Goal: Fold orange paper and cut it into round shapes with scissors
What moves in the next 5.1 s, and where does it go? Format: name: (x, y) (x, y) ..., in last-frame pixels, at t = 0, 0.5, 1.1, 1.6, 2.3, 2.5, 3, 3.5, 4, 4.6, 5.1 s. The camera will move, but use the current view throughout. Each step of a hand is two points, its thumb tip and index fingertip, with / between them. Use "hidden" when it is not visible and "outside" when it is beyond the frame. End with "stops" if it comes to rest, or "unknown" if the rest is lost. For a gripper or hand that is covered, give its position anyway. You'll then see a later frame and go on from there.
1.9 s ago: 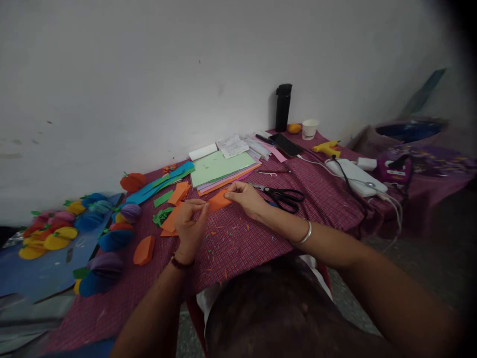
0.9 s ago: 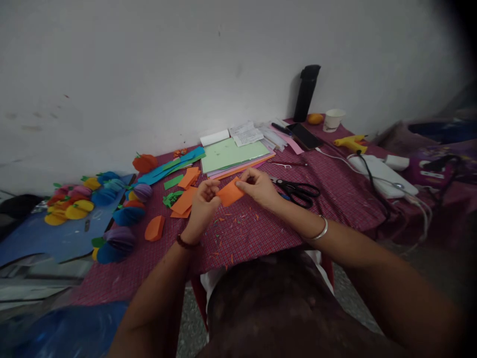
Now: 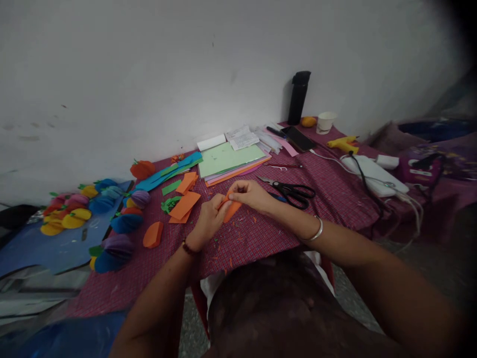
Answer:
orange paper sheet: (232, 209) (233, 212) (226, 202) (229, 209) (218, 203) (225, 208) (222, 213) (176, 177) hidden hidden hidden
orange paper sheet: (184, 206) (184, 206) (184, 206) (184, 206) (184, 206) (184, 206) (184, 206) (184, 206) (192, 203) (252, 177) (237, 190)
left hand: (229, 202)/(228, 209) (233, 203)/(229, 211) (224, 195)/(225, 207) (226, 199)/(222, 212) (213, 190)/(207, 203) (219, 192)/(214, 204) (221, 192)/(215, 203) (167, 173)/(168, 175) (191, 213)/(189, 204) (216, 186)/(222, 188) (226, 193)/(224, 192)
right hand: (227, 197)/(229, 196) (229, 195)/(234, 198) (224, 201)/(230, 198) (227, 192)/(240, 202) (227, 203)/(232, 210) (225, 198)/(234, 205) (224, 206)/(231, 213) (231, 190)/(233, 197) (230, 194)/(231, 201) (230, 188)/(227, 186) (232, 184)/(236, 188)

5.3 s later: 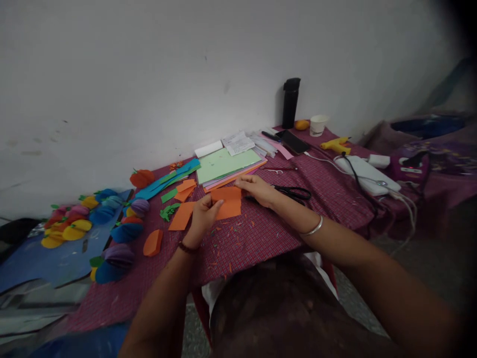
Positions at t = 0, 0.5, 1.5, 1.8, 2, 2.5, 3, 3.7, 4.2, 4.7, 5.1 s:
orange paper sheet: (227, 202) (226, 202) (232, 184) (237, 178) (232, 196) (220, 201) (215, 197) (217, 198) (214, 200) (216, 204) (223, 208)
orange paper sheet: hidden hidden (237, 211) (234, 224) stops
left hand: (223, 201)/(220, 205) (222, 201)/(217, 207) (230, 209)/(231, 199) (220, 203)/(219, 190) (223, 204)/(226, 194) (218, 197)/(220, 201) (215, 197)/(214, 205) (214, 197)/(213, 204) (209, 196)/(208, 202) (216, 198)/(213, 202) (218, 196)/(214, 199)
right hand: (233, 182)/(237, 188) (234, 187)/(238, 190) (245, 173)/(247, 177) (251, 164)/(253, 167) (240, 176)/(243, 179) (232, 189)/(235, 193) (227, 193)/(230, 196) (229, 192)/(232, 199) (229, 191)/(232, 199) (229, 196)/(231, 202) (226, 199)/(236, 204)

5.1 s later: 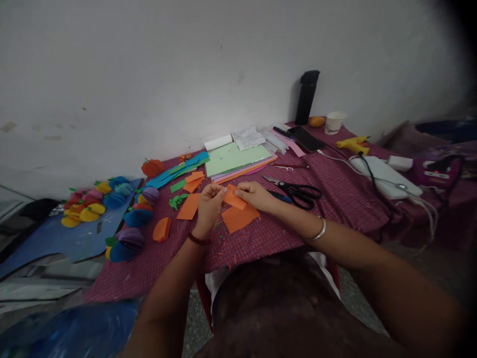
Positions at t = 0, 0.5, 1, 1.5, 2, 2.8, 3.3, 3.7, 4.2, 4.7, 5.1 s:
orange paper sheet: (234, 198) (236, 195) (235, 190) (235, 198) (234, 190) (198, 175) hidden hidden hidden hidden hidden
orange paper sheet: (240, 218) (240, 218) (240, 218) (240, 218) (240, 218) (240, 218) (246, 214) (239, 185) (246, 192) (233, 193) (233, 194)
left hand: (227, 188)/(222, 191) (233, 191)/(230, 206) (244, 202)/(240, 210) (226, 187)/(225, 204) (246, 202)/(240, 204) (200, 175)/(197, 173) (238, 216)/(244, 200) (230, 186)/(224, 174) (237, 205)/(246, 199) (223, 189)/(223, 193) (222, 192)/(222, 197)
right hand: (235, 192)/(244, 197) (236, 188)/(244, 195) (237, 186)/(246, 192) (235, 191)/(244, 197) (239, 185)/(246, 192) (239, 188)/(236, 188) (243, 184)/(240, 184) (244, 171)/(243, 174) (242, 180)/(246, 181) (239, 193)/(230, 190) unknown

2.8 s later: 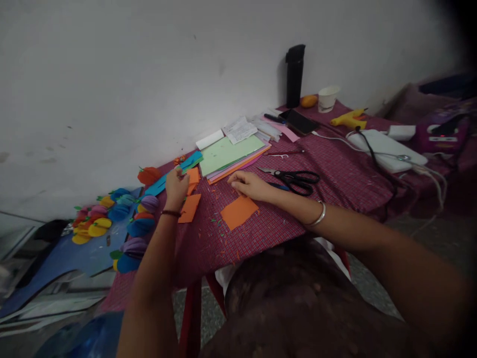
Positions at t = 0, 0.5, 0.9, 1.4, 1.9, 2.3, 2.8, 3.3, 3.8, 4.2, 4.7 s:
orange paper sheet: (239, 212) (242, 209) (230, 182) (239, 188) (226, 190) (225, 191) (224, 192) (224, 186) stops
left hand: (194, 176)/(190, 174) (237, 211)/(241, 195) (223, 184)/(216, 172) (232, 201)/(240, 194) (216, 188)/(217, 191) (215, 190)/(216, 195) (215, 190)/(215, 193) (227, 189)/(230, 191) (226, 188)/(227, 188) (226, 188)/(230, 188) (223, 187)/(227, 197)
right hand: (233, 183)/(230, 184) (237, 179)/(234, 179) (235, 166)/(234, 169) (234, 176)/(239, 176) (233, 189)/(224, 187) unknown

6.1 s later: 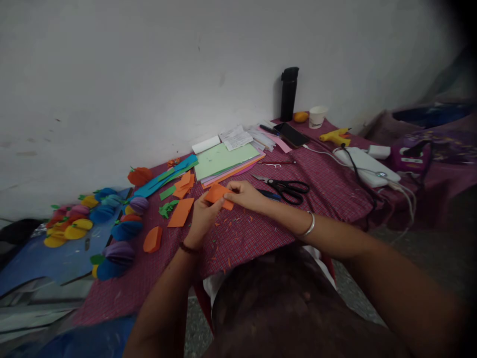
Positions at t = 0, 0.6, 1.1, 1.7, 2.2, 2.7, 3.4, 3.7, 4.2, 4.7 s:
orange paper sheet: (219, 195) (231, 190) (228, 199) (225, 204) (228, 190) (222, 195) (178, 178) hidden hidden hidden
orange paper sheet: (180, 212) (180, 212) (180, 212) (180, 212) (180, 212) (180, 212) (180, 212) (180, 212) (173, 201) (214, 187)
left hand: (226, 199)/(224, 195) (235, 202)/(233, 214) (229, 197)/(227, 201) (215, 190)/(210, 208) (232, 200)/(225, 210) (223, 196)/(221, 199) (176, 182)/(172, 181) (191, 217)/(185, 203) (175, 212)/(174, 211) (211, 193)/(213, 197)
right hand: (224, 197)/(231, 198) (228, 185)/(236, 187) (224, 192)/(229, 193) (221, 198)/(228, 200) (227, 185)/(236, 188) (224, 202)/(225, 201) (227, 202)/(228, 204) (226, 205)/(228, 208) (227, 204)/(228, 208) (220, 197)/(221, 196)

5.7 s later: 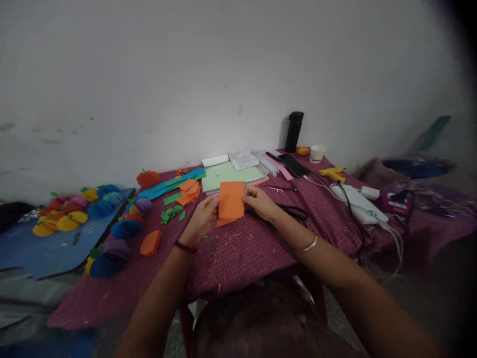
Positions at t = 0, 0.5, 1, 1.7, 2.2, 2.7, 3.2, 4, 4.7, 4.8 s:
orange paper sheet: (231, 200) (228, 205) (230, 213) (235, 204) (233, 207) stops
left hand: (221, 199)/(225, 200) (225, 206)/(226, 200) (222, 205)/(222, 204) (220, 202)/(219, 207) (224, 207)/(220, 212) (225, 210)/(217, 215) (224, 210)/(220, 200) (232, 212)/(227, 217) stops
right hand: (240, 199)/(247, 198) (233, 206)/(232, 204) (238, 204)/(231, 204) (241, 203)/(234, 202) (239, 205)/(234, 204) (238, 206)/(233, 206) (241, 206)/(233, 190) (234, 213)/(242, 213) (227, 217)/(238, 217) (228, 219)/(237, 218)

